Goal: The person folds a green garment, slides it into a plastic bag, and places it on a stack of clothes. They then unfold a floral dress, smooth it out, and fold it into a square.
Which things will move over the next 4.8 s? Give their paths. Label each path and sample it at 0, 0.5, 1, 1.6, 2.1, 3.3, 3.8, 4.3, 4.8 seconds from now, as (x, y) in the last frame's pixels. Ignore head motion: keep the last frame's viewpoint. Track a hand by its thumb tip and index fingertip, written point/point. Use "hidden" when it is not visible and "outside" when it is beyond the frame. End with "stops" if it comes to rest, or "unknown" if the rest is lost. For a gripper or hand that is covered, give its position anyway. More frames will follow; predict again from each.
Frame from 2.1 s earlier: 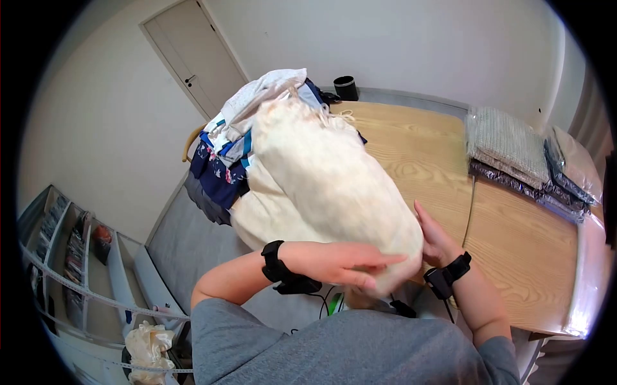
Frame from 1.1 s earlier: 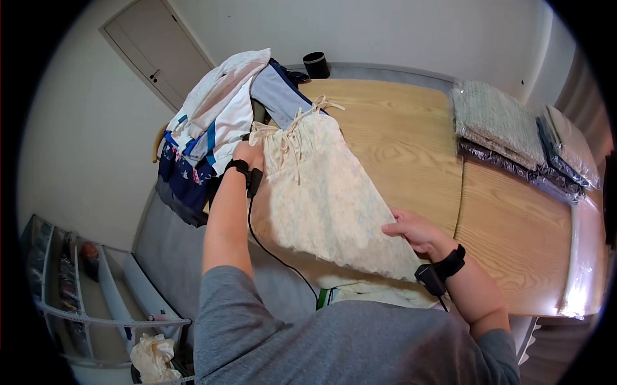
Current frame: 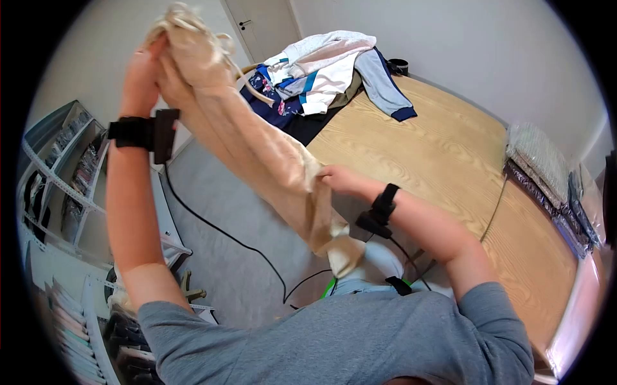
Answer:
cream floral dress: (280, 178) (284, 178) (268, 183) (272, 193) (240, 209) (288, 173) (281, 177) (288, 192) (267, 156)
left hand: (163, 33)/(174, 29) (245, 108)/(264, 97) (223, 145)/(234, 139) (229, 163)/(237, 157) (177, 190)/(198, 196) (271, 164)/(268, 108) (254, 144)/(265, 123) (284, 154)/(285, 143) (214, 68)/(218, 63)
right hand: (324, 181)/(314, 177) (320, 149)/(319, 139) (334, 121)/(329, 121) (317, 138)/(316, 128) (338, 209)/(324, 207) (281, 117)/(293, 112) (288, 126)/(287, 123) (281, 136)/(283, 132) (317, 182)/(317, 168)

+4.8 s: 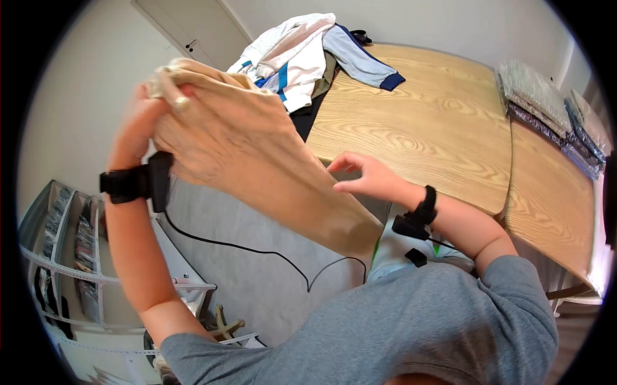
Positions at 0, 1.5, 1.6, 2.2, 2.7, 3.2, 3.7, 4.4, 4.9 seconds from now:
cream floral dress: (275, 173) (222, 186) (223, 186) (229, 185) (223, 198) (473, 143) (485, 169) (491, 183) (502, 189)
right hand: (339, 184)/(333, 168) (347, 214)/(345, 209) (351, 212)/(351, 209) (366, 207)/(370, 200) (366, 198)/(363, 196) unknown

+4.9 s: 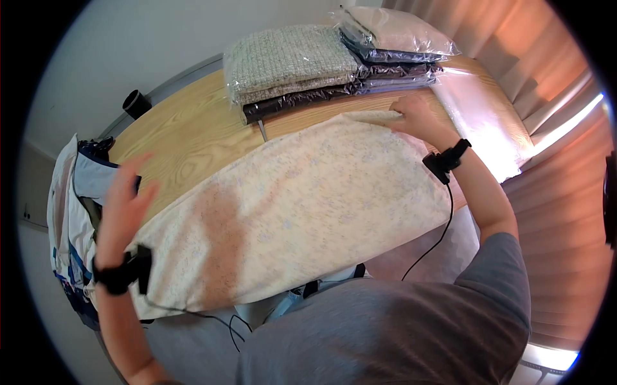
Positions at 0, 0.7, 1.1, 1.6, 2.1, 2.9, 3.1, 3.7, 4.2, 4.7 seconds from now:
cream floral dress: (294, 212) (322, 201) (324, 193) (308, 200) (305, 200) (287, 208) (267, 222) (272, 216) (270, 211) (283, 205)
left hand: (150, 183)/(148, 154) (314, 141)/(326, 130) (312, 129)/(317, 120) (240, 164)/(237, 164) (230, 155)/(226, 155) (153, 204)/(151, 196) (127, 251)/(116, 231) (144, 220)/(145, 214) (135, 206)/(134, 205) (141, 203)/(137, 203)
right hand: (397, 119)/(399, 111) (413, 158)/(402, 149) (396, 106)/(398, 99) (393, 103)/(394, 102) (384, 89)/(385, 89) (388, 97)/(400, 102) (385, 97)/(398, 102) (437, 97)/(436, 96) (438, 96)/(434, 94) (432, 97)/(435, 98)

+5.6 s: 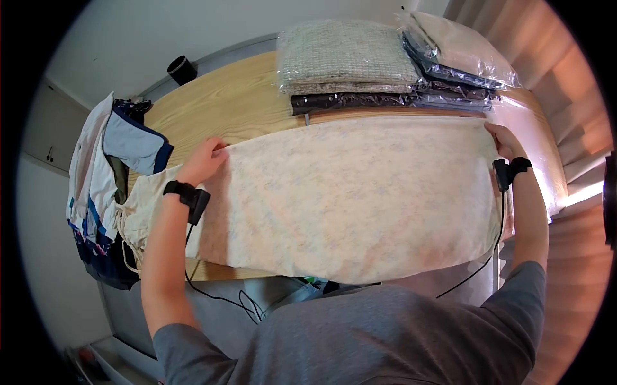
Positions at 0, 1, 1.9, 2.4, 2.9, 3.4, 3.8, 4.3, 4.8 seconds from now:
cream floral dress: (323, 200) (337, 190) (354, 202) (341, 209) (366, 214) (364, 216) (362, 211) (304, 206) (298, 201)
left hand: (225, 149)/(222, 146) (215, 145)/(215, 140) (277, 267)/(286, 239) (220, 248)/(224, 229) (264, 289)/(276, 266) (241, 267)/(254, 254) (228, 252)/(230, 251) (181, 251)/(179, 234) (166, 248)/(165, 241)
right hand: (486, 120)/(481, 123) (493, 116)/(490, 109) (505, 238)/(495, 235) (525, 234)/(513, 225) (532, 236)/(528, 224) (535, 232)/(535, 223) (526, 205)/(525, 196) (511, 200)/(509, 194) (511, 202)/(508, 198)

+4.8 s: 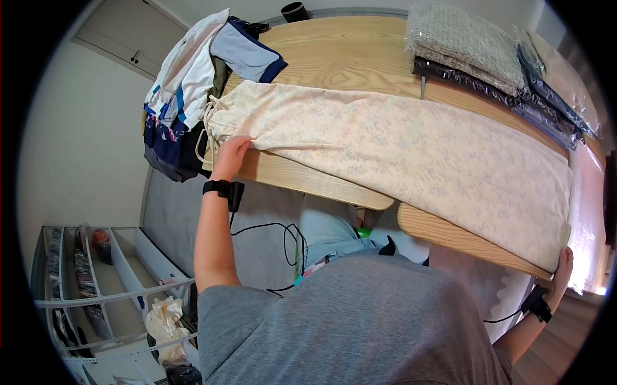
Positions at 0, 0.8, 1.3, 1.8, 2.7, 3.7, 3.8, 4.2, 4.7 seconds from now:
cream floral dress: (395, 146) (394, 148) (394, 158) (393, 161) (432, 170) (437, 173) stops
left hand: (248, 144)/(250, 138) (268, 154)/(274, 141) (258, 168)/(263, 159) (271, 171)/(268, 167) (258, 116)/(261, 105) (347, 104)/(345, 100) (347, 103)/(344, 100) (346, 103)/(343, 99) (327, 108)/(332, 103)
right hand: (564, 247)/(562, 244) (567, 245)/(562, 240) (569, 253)/(564, 244) (567, 253)/(563, 244) (597, 239)/(602, 229) (561, 169)/(561, 162) (562, 168)/(562, 160) (561, 165)/(563, 159) (577, 184)/(579, 177)

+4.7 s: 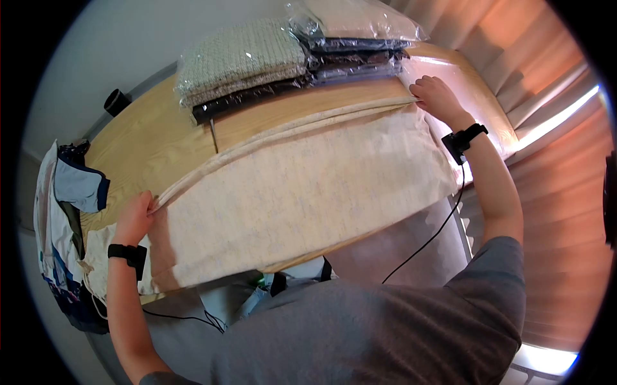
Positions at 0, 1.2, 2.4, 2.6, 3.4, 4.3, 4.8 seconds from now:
cream floral dress: (265, 202) (241, 196) (258, 191) (260, 191) (262, 193) (262, 188) (267, 183)
left hand: (147, 210)/(148, 203) (125, 211)/(121, 211) (156, 214)/(154, 194) (170, 210)/(175, 191) (164, 215)/(171, 201) (164, 218)/(171, 201) (173, 215)/(180, 200)
right hand: (420, 99)/(417, 92) (409, 101)/(409, 103) (423, 124)/(422, 117) (431, 116)/(428, 108) (425, 126)/(420, 119) (403, 135)/(413, 138) (412, 130)/(422, 127)

